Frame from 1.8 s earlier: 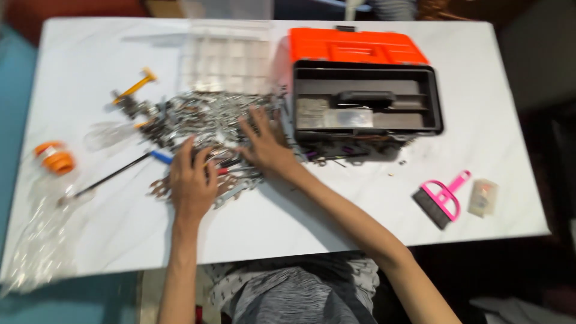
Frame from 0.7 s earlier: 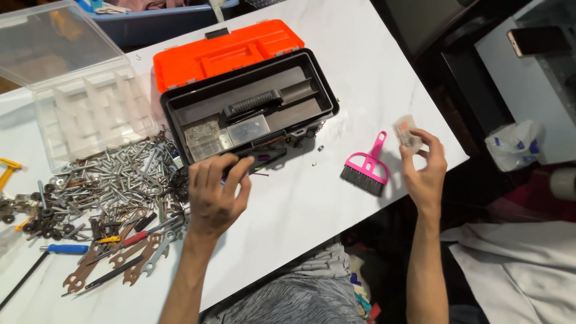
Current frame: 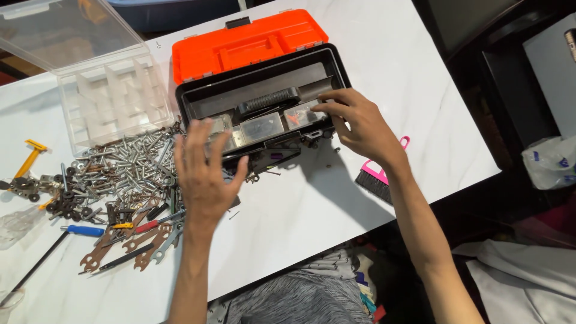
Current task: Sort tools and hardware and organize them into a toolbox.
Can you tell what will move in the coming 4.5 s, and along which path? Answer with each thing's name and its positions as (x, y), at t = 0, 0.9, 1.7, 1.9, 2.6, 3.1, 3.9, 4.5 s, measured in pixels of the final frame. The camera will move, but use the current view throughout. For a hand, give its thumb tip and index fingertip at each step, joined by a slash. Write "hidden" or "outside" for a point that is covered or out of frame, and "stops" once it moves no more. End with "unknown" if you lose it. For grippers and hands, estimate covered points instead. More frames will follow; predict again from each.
black toolbox with orange lid: (259, 92) (268, 83) (254, 98) stops
small silver scissors: hidden hidden hidden hidden hidden (144, 175) (297, 132) (248, 132)
pile of screws and small hardware: (121, 176) (121, 176) (118, 188) (119, 187) (115, 195) (116, 191) (112, 194) (112, 194)
left hand: (245, 158)/(226, 132) (217, 127)/(210, 106) (227, 195)/(212, 170) (207, 200)/(198, 178) (159, 228)/(141, 207) (168, 227)/(142, 203) (174, 211)/(159, 193) (172, 211)/(157, 195)
right hand: (332, 119)/(312, 113) (347, 72)/(340, 44) (310, 154)/(325, 137) (272, 183)/(292, 154) (172, 203)/(168, 184) (148, 193)/(154, 184) (312, 140)/(305, 130) (277, 126)/(256, 125)

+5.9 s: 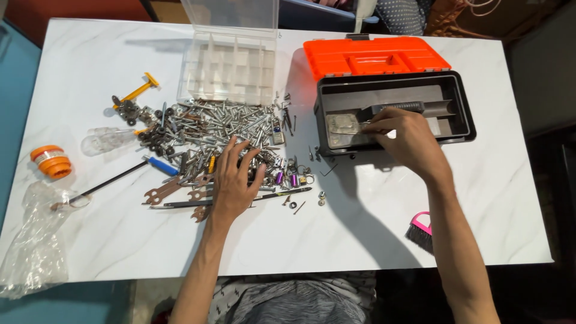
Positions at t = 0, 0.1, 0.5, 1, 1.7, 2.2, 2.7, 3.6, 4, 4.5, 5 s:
long-shackle padlock: (278, 136) (278, 136) (278, 136) (278, 136) hidden hidden (286, 121) (460, 111) (433, 99) (423, 105) (431, 100)
left hand: (263, 167)/(257, 152) (252, 161)/(256, 152) (249, 158)/(253, 151) (266, 170)/(264, 158) (214, 152)/(187, 136) (214, 154)/(190, 140) (221, 153)/(203, 138) (214, 154)/(197, 141) (213, 154)/(197, 143) (213, 154)/(196, 141) (214, 155)/(203, 139)
right hand: (372, 136)/(363, 126) (375, 136)/(364, 126) (358, 136)/(358, 127) (292, 159)/(294, 153) (237, 151)/(233, 127) (277, 142)/(279, 114) (285, 131)/(286, 118) (478, 109)/(477, 99) (453, 98)/(448, 83) (444, 110)/(432, 96) (397, 142)/(386, 132)

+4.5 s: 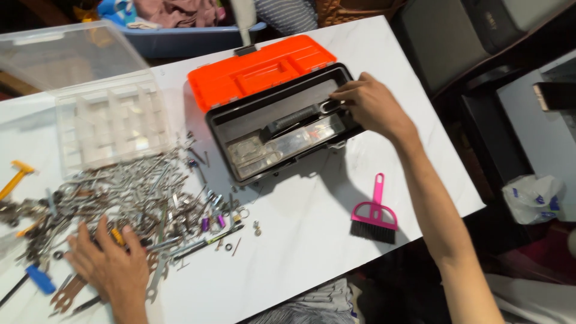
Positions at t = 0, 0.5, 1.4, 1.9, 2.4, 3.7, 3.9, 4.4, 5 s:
metal latch plate: hidden hidden hidden hidden hidden (31, 196) (83, 178) (274, 159) (351, 113)
pile of screws and small hardware: (126, 200) (126, 200) (125, 202) (114, 200) (121, 195) (124, 205) stops
left hand: (128, 229)/(104, 221) (128, 231)/(109, 219) (121, 234)/(124, 225) (102, 237)/(105, 232) (129, 208)/(94, 191) (25, 202)/(27, 198) (75, 182)/(74, 178) (264, 160)/(262, 150) (276, 148)/(277, 134)
right hand: (349, 106)/(334, 96) (306, 161)/(290, 155) (197, 232)/(196, 221) (160, 226)/(152, 212) (164, 230)/(159, 223) (168, 238)/(154, 222) (177, 235)/(162, 216) (282, 184)/(289, 149) (357, 111)/(356, 108)

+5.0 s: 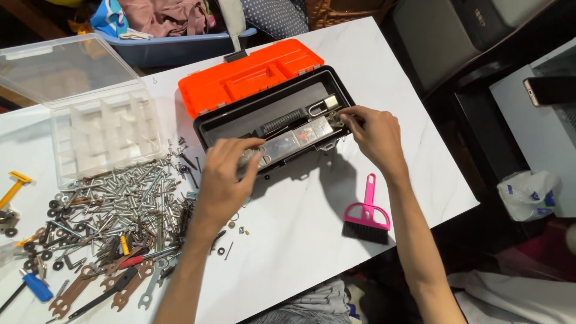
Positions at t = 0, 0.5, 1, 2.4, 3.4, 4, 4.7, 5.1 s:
metal latch plate: (337, 120) (333, 121) (330, 125) (327, 129) stops
small clear packet of parts: hidden hidden hidden (355, 160) hidden (298, 187) (258, 207) (218, 238)
left hand: (261, 156)/(262, 143) (193, 190)/(191, 180) (160, 203)/(163, 192) (123, 253)/(123, 242) (192, 245)/(185, 229) (187, 247)/(182, 230) (136, 257)/(108, 238) (127, 264)/(117, 253)
right hand: (343, 117)/(342, 114) (333, 122)/(334, 114) (324, 128)/(333, 116) (350, 153)/(350, 146) (324, 169)/(331, 151) (324, 159)/(332, 156) (243, 219)/(247, 198) (210, 249)/(203, 225)

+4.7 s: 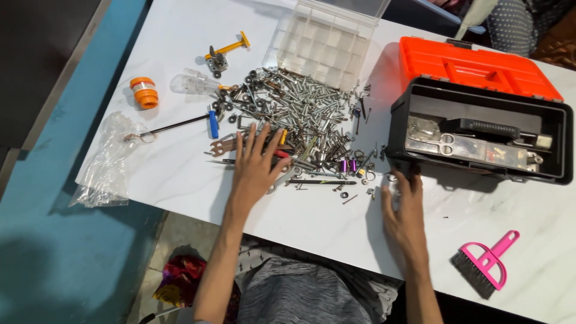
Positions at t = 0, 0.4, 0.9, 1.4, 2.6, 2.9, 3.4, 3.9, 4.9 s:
flat brass-colored metal bar: hidden hidden hidden hidden (397, 142) (436, 107) (434, 107) (436, 100) (436, 100)
small clear packet of parts: (394, 187) (356, 188) (363, 192) stops
left hand: (290, 159)/(281, 131) (282, 159)/(279, 147) (313, 166)/(307, 151) (316, 156)/(306, 149) (377, 148)/(387, 139) (422, 114)/(427, 103) (419, 100)/(421, 95) (369, 122)/(366, 107) (309, 173)/(289, 137)
right hand: (384, 189)/(393, 173) (354, 193)/(354, 170) (388, 202)/(387, 179) (387, 211)/(380, 196) (405, 224)/(396, 216) (404, 223)/(396, 215) (405, 224)/(397, 216) (407, 218)/(399, 210) (351, 210)/(343, 187)

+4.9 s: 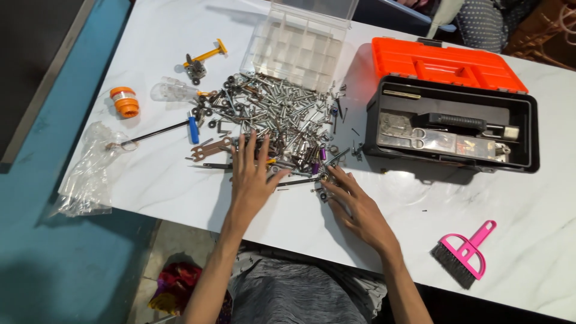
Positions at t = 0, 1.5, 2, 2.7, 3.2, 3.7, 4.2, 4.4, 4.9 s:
red-handled screwdriver: hidden (268, 153) (288, 151) (397, 128) (437, 107) (438, 103) stops
long black rod: (154, 133) (154, 133) (154, 133) (173, 157) (207, 122) (304, 94) (306, 97) (280, 101) (278, 86)
large clear plastic bag with ring: (87, 174) (87, 174) (87, 174) (108, 188) (148, 189) (352, 149) (332, 124) (291, 110) (271, 137)
left hand: (289, 170)/(267, 136) (189, 158)/(182, 143) (183, 139)/(175, 121) (206, 147)/(202, 130) (207, 132)/(208, 118) (272, 79)/(264, 74) (280, 92)/(263, 89) (247, 96)/(227, 97) (238, 87)/(221, 99)
right hand: (330, 205)/(321, 182) (288, 159)/(289, 155) (314, 150)/(314, 149) (420, 150)/(415, 138) (464, 102)/(460, 97) (437, 114)/(446, 117) (325, 158)/(339, 125) (294, 144)/(314, 119) (293, 151)/(303, 128)

